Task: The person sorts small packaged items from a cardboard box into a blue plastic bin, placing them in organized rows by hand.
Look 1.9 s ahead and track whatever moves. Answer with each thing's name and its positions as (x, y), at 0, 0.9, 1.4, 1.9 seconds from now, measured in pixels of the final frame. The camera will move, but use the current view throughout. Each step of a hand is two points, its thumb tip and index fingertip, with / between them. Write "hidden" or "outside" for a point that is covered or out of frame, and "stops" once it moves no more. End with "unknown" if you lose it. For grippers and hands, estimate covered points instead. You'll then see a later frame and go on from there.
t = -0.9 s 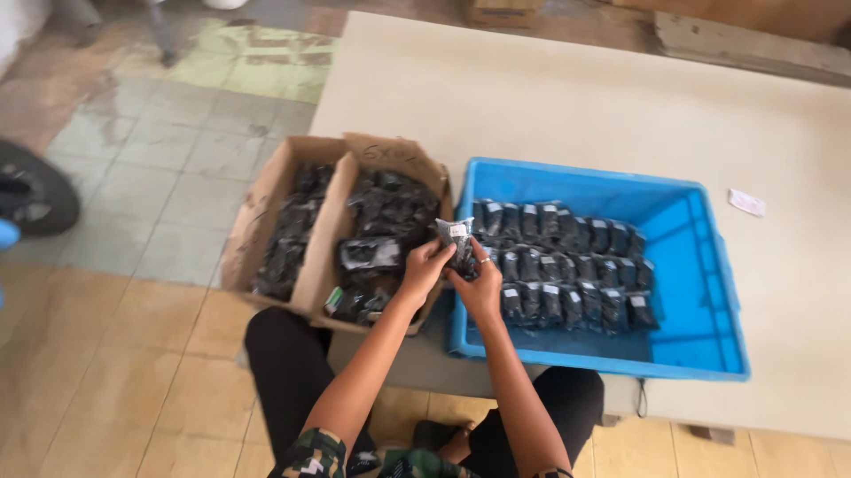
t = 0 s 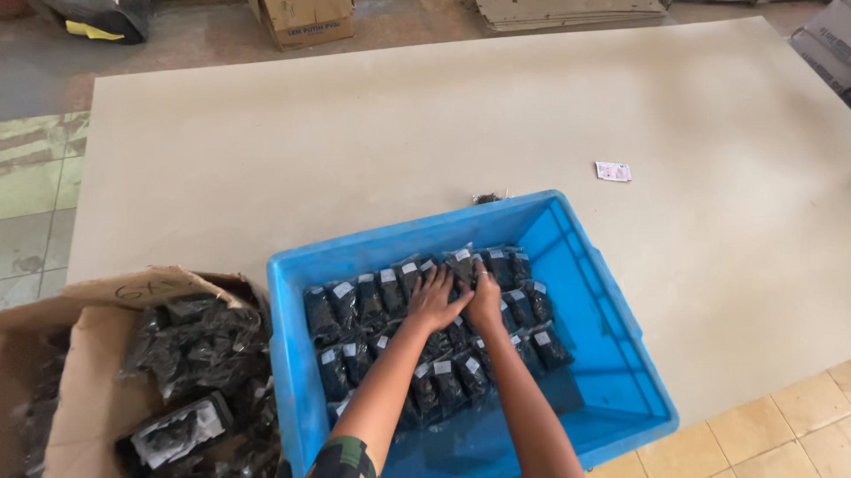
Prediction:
black packet with white label: (463, 270) (619, 280) stops
left hand: (473, 290)/(453, 274) (456, 321)/(451, 295) (447, 311)/(437, 286) (437, 315)/(430, 289)
right hand: (460, 284)/(476, 259) (441, 323)/(452, 279) (429, 313)/(437, 274) (467, 295)/(471, 280)

